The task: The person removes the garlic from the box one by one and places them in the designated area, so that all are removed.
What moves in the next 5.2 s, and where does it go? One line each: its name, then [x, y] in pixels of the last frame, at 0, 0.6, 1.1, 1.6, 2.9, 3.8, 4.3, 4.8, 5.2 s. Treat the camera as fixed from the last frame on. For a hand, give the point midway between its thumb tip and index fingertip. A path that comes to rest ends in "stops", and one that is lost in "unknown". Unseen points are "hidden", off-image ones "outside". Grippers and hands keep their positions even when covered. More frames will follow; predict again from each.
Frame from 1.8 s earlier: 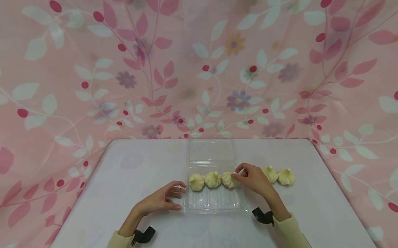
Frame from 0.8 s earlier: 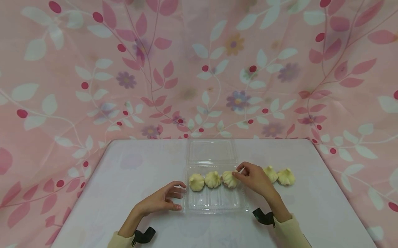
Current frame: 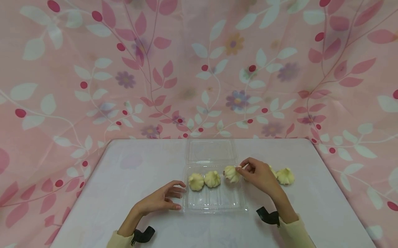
white garlic bulb: [232, 174] [239, 174] [245, 176] [248, 177] [255, 182] [255, 188] [255, 189] stops
right hand: [238, 171] [243, 170] [249, 171] [253, 172] [259, 176] [258, 182] [258, 182] [257, 184] [256, 186]

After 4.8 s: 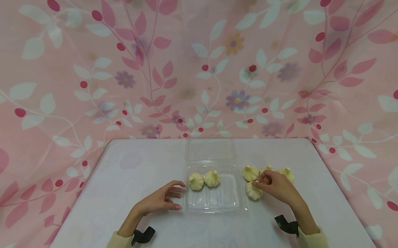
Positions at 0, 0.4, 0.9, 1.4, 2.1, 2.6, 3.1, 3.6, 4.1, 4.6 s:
right hand: [257, 184] [256, 186] [255, 185] [254, 182] [244, 179] [237, 177] [232, 175] [226, 174] [221, 174] [217, 174]

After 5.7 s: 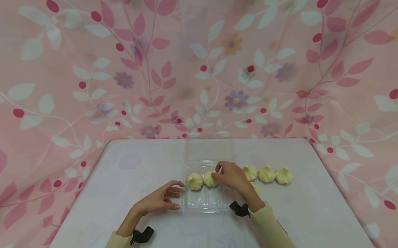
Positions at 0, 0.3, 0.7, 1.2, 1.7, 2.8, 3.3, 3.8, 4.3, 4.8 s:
white garlic bulb: [210, 179] [211, 180] [211, 180] [212, 180] [216, 179] [225, 177] [228, 176] [232, 174] [236, 173] [241, 173]
right hand: [213, 175] [214, 176] [214, 177] [216, 176] [219, 175] [228, 172] [232, 171] [236, 169] [240, 168] [244, 168]

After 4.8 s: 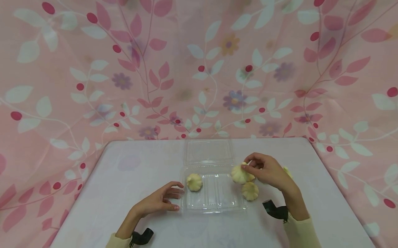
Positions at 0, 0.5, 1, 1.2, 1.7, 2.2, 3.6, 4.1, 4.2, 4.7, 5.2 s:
white garlic bulb: [240, 174] [246, 175] [250, 176] [252, 177] [257, 179] [260, 180] [268, 186] stops
right hand: [243, 168] [248, 168] [254, 170] [256, 170] [260, 172] [264, 173] [271, 178] [271, 180] stops

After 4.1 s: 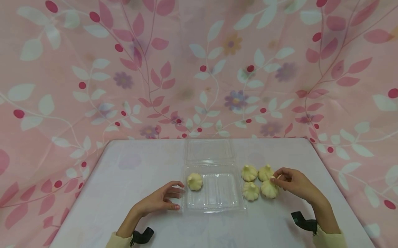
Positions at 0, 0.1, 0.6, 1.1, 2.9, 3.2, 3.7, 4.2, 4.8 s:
right hand: [272, 180] [272, 180] [271, 180] [270, 182] [265, 177] [260, 176] [254, 176] [249, 175] [242, 176]

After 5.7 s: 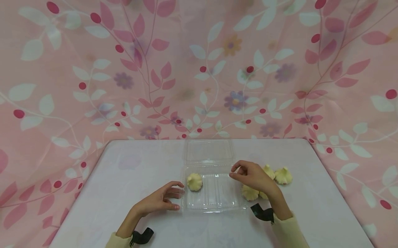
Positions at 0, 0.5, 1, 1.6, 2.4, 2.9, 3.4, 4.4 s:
right hand: [230, 176] [226, 177] [222, 177] [216, 177] [207, 177] [202, 177] [196, 179] [191, 180]

